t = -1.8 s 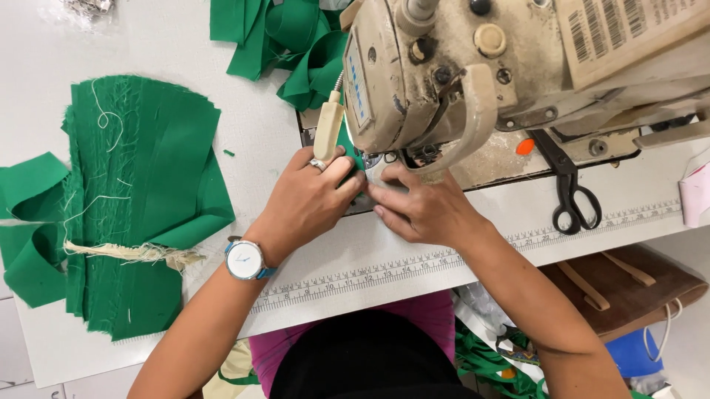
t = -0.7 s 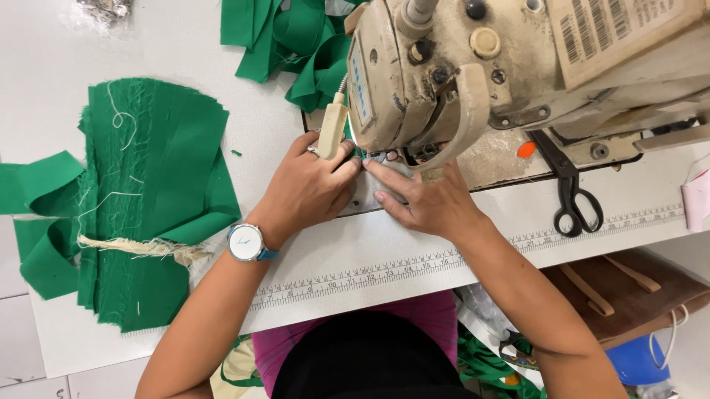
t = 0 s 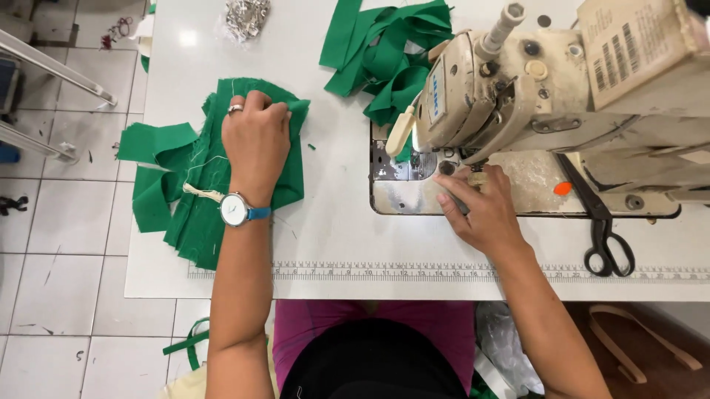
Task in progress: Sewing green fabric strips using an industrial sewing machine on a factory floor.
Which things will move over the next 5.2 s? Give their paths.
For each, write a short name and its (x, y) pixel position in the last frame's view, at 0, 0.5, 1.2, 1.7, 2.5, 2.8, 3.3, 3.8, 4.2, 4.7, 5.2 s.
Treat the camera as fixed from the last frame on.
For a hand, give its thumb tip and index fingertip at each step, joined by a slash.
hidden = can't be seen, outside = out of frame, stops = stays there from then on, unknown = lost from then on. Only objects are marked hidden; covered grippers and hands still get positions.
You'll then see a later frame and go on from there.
green fabric strip: (284, 116) (391, 249) (419, 246) (419, 247) (410, 267) (403, 256) (393, 242) (397, 237) (402, 239) (399, 236) (405, 237)
left hand: (282, 117)/(281, 117) (395, 260)/(399, 207) (382, 214)/(393, 212) (383, 215)/(384, 217) (404, 235)/(402, 227) (405, 234)/(409, 213) (412, 221)/(411, 203) (410, 216)/(419, 198) (414, 214)/(421, 192) (409, 206)/(419, 185) (415, 194)/(423, 185)
right hand: (442, 196)/(433, 180) (395, 305)/(393, 234) (443, 252)/(436, 237) (446, 255)/(429, 245) (413, 277)/(416, 263) (434, 251)/(424, 236) (439, 202)/(412, 194) (446, 191)/(412, 174) (449, 181)/(443, 192) (446, 186)/(444, 178) (446, 189)/(448, 182)

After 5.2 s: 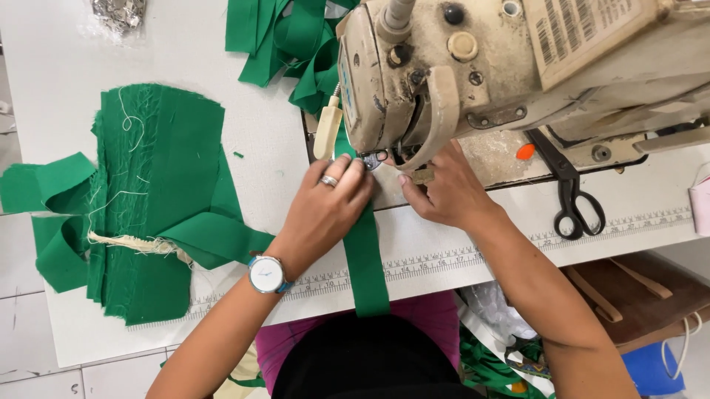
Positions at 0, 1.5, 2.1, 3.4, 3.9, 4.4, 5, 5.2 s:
green fabric strip: (362, 235) (362, 212) (362, 200) (355, 194) (352, 181) (348, 162) stops
left hand: (365, 185)/(372, 173) (375, 223)/(377, 214) (370, 188)/(372, 183) (382, 250)/(387, 241) (372, 231)/(382, 225) (368, 198)/(374, 193) (369, 204)/(375, 200) (369, 217)/(377, 210)
right hand: (397, 176)/(398, 166) (395, 200)/(365, 191) (428, 148)/(424, 148) (397, 185)/(371, 191) (397, 192)/(362, 195) (395, 183)/(358, 177) (396, 181)/(364, 181) (395, 192)/(366, 193)

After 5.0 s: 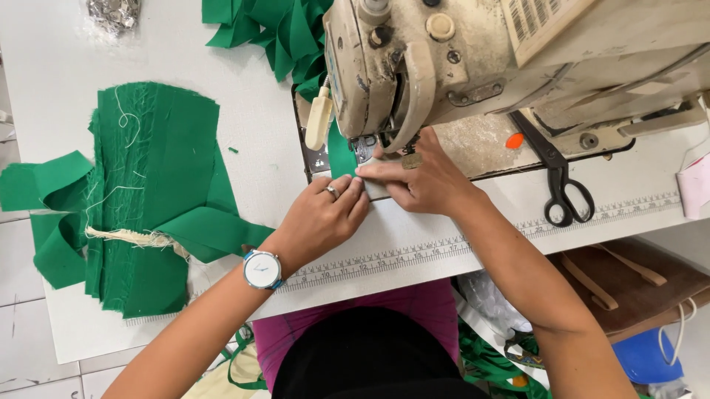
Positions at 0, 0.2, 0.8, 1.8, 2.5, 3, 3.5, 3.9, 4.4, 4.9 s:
green fabric strip: (341, 153) (342, 153) (340, 141) (335, 128) (335, 128) (335, 128) (335, 128) (335, 128) (335, 128) hidden
green fabric strip: (210, 232) (210, 232) (210, 232) (214, 214) outside (392, 281) (388, 244) (388, 248) (378, 244) (370, 227)
left hand: (363, 198)/(369, 193) (363, 210)/(371, 203) (355, 210)/(367, 184) (254, 223)/(253, 215) outside (333, 234)/(328, 218) (340, 217)/(344, 213) (332, 219)/(337, 214) (341, 195)/(345, 189) (348, 177)/(348, 177)
right hand: (389, 174)/(357, 175) (388, 186)/(360, 187) (391, 174)/(358, 170) (391, 175)/(375, 167) (350, 206)/(334, 183) (409, 268)/(400, 283) (410, 239)/(401, 240) (412, 238)/(400, 224) (404, 245)/(387, 236) (382, 243)/(385, 233)

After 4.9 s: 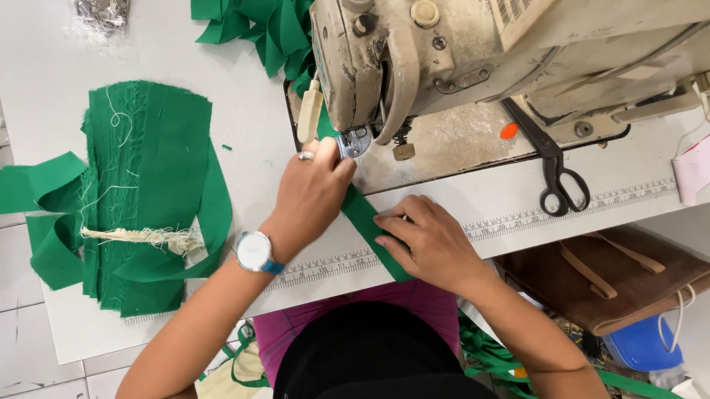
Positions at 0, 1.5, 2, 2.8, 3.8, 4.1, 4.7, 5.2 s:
green fabric strip: (364, 219) (351, 218) (352, 218) (335, 218) (358, 213) (358, 210) (351, 202) (347, 194)
left hand: (343, 172)/(343, 171) (348, 177)/(351, 147) (349, 173)/(353, 147) (353, 196)/(356, 196) (364, 197)/(364, 193) (358, 177)/(354, 176) (362, 187)/(364, 179) (363, 210)/(367, 202)
right hand: (377, 236)/(380, 226) (379, 152)/(352, 142) (388, 155)/(355, 146) (394, 155)/(367, 151) (386, 171)/(353, 171) (384, 165)/(346, 159) (393, 153)/(367, 154) (384, 180)/(353, 181)

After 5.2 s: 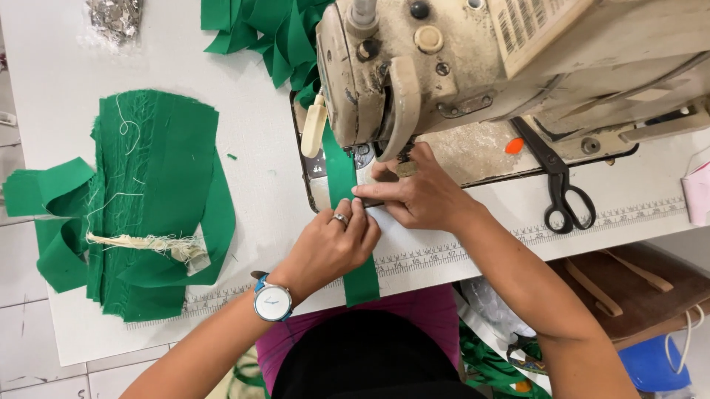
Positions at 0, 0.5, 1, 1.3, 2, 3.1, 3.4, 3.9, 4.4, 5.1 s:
green fabric strip: (348, 205) (349, 190) (346, 180) (343, 179) (342, 157) (340, 156) (337, 151) (334, 144) (335, 138) (337, 147)
left hand: (363, 222)/(368, 214) (366, 196)/(364, 190) (366, 204)/(371, 195) (366, 215)/(374, 206) (362, 186)/(367, 180) (362, 203)/(364, 197) (364, 202)/(366, 185) (355, 202)/(362, 177) (344, 211)/(361, 174) (338, 199)/(352, 168)
right hand: (385, 192)/(354, 192) (386, 183)/(353, 172) (396, 172)/(362, 159) (391, 184)/(357, 181) (391, 173)/(352, 165) (389, 182)/(354, 178) (389, 175)/(350, 164) (393, 176)/(352, 161) (392, 179)/(354, 169) (384, 175)/(350, 169)

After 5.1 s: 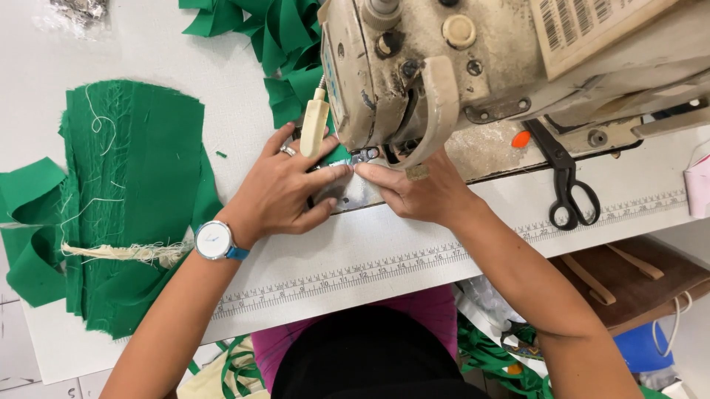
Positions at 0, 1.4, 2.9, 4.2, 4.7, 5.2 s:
green fabric strip: (333, 146) (327, 133) stops
green fabric strip: (206, 206) (177, 271) (387, 272) (361, 255) (349, 244) (356, 240)
left hand: (335, 200)/(349, 167) (224, 208)/(194, 206) (341, 221)/(349, 211) (357, 210)/(352, 185) (356, 197)/(356, 179) (352, 190)/(361, 179)
right hand: (383, 176)/(347, 170) (406, 158)/(393, 150) (405, 244)/(392, 229) (378, 251)/(369, 232) (392, 173)/(347, 168) (387, 168)/(349, 158)

